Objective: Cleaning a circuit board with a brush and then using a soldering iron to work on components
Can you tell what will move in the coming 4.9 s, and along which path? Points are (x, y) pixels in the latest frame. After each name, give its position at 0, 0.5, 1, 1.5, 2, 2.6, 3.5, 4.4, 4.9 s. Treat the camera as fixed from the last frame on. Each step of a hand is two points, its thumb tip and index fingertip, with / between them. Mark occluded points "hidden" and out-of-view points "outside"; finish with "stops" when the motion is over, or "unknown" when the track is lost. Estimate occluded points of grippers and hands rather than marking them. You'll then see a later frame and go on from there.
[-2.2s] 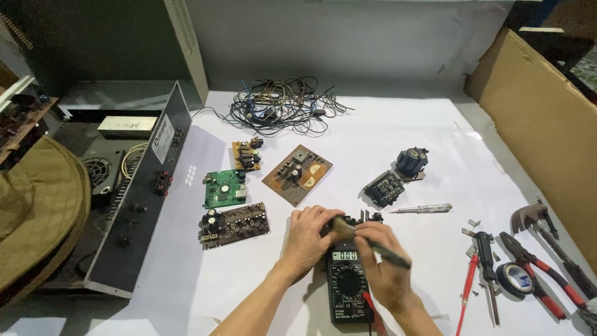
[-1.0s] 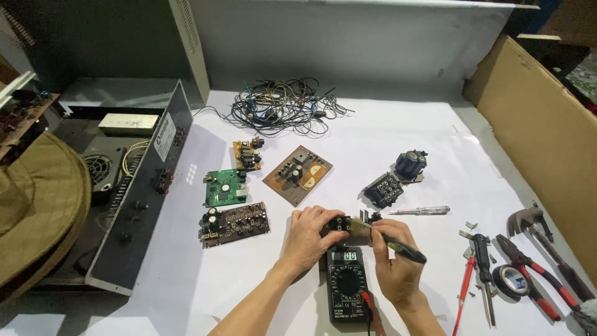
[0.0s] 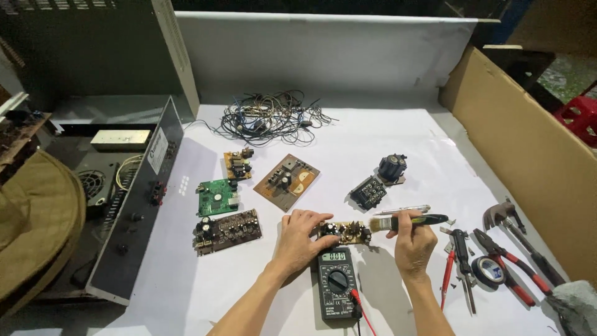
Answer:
paintbrush with dark green handle: (409, 221) (397, 223) (411, 222) (337, 206) (362, 194) (353, 202) (364, 196) (354, 203) (371, 194)
long yellow circuit board with black components: (343, 232) (343, 232) (336, 226) (325, 225) (336, 225) stops
left hand: (338, 236)/(332, 218) (338, 240)/(326, 226) (331, 238)/(326, 210) stops
right hand: (407, 214)/(394, 219) (391, 215)/(385, 224) (402, 213)/(395, 218) (320, 203)/(328, 213) (350, 190)/(350, 194) (345, 194)/(346, 203) (355, 189)/(357, 195) (343, 196)/(343, 202) (359, 188)/(362, 197)

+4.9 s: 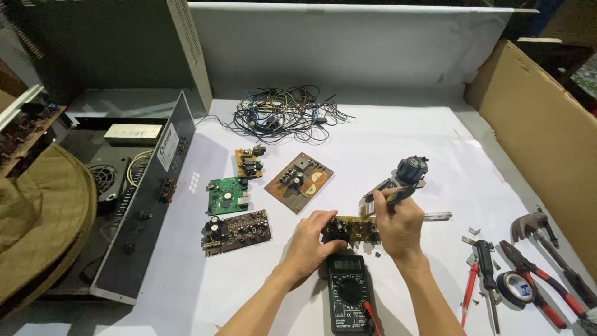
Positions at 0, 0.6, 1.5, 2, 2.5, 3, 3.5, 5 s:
paintbrush with dark green handle: (389, 200) (394, 197) (404, 198) (399, 204) (394, 199) (354, 213) (360, 211) (381, 202)
long yellow circuit board with black components: (353, 230) (352, 229) (352, 230) (352, 229) (352, 230) (340, 231) (343, 231) (350, 229)
right hand: (377, 193)/(379, 202) (384, 192)/(384, 200) (392, 194)/(391, 207) (389, 199)/(390, 212) (387, 190)/(385, 203) (339, 207)/(345, 213) (342, 204)/(352, 208) (364, 194)/(368, 202)

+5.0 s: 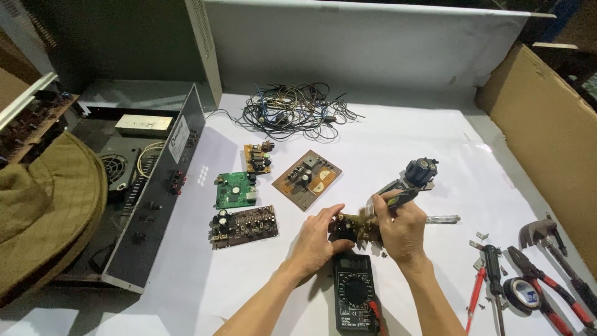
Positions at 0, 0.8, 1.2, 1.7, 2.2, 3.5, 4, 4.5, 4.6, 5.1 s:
paintbrush with dark green handle: (391, 203) (401, 200) (411, 196) (404, 205) (404, 208) (388, 205) (391, 206) (382, 208) (364, 213) (388, 202)
right hand: (374, 194)/(377, 202) (390, 193)/(390, 206) (394, 196)/(392, 210) (392, 206)/(392, 210) (390, 212)/(391, 215) (370, 202)/(376, 212) (375, 200)/(381, 210) (366, 200)/(367, 208) (353, 209)/(352, 214) (372, 195)/(376, 202)

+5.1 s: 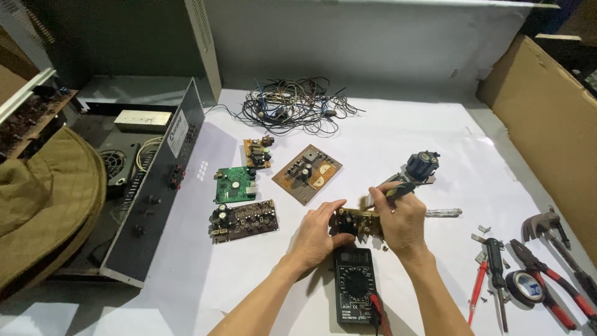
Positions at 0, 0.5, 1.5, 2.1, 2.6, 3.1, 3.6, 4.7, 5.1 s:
paintbrush with dark green handle: (389, 194) (376, 203) (380, 202) (381, 203) (383, 203) (410, 195) (425, 192) (385, 196) (363, 207)
right hand: (372, 187)/(377, 195) (360, 202)/(366, 213) (365, 208)/(372, 222) (364, 207)/(371, 220) (363, 211)/(368, 227) (396, 196)/(399, 203) (414, 184)/(414, 193) (366, 193)/(367, 196) (349, 203)/(353, 209)

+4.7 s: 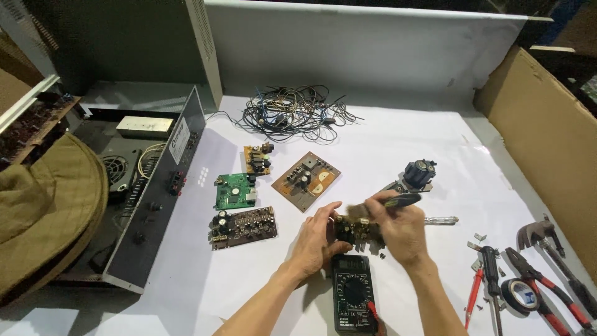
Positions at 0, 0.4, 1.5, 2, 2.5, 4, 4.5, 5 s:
paintbrush with dark green handle: (382, 204) (360, 214) (378, 210) (373, 213) (389, 208) (398, 202) (407, 204) (412, 203)
right hand: (363, 201)/(364, 204) (347, 211)/(351, 217) (362, 205)/(367, 214) (359, 217)/(366, 230) (374, 202)/(375, 218) (389, 194)/(388, 205) (397, 199)/(397, 211) (399, 197)/(400, 206)

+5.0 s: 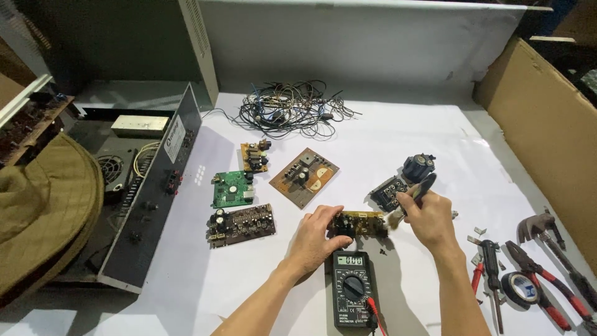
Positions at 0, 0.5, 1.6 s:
paintbrush with dark green handle: (411, 199) (399, 210) (380, 212)
right hand: (399, 193)/(400, 202) (383, 207)/(388, 218) (365, 215)/(364, 218)

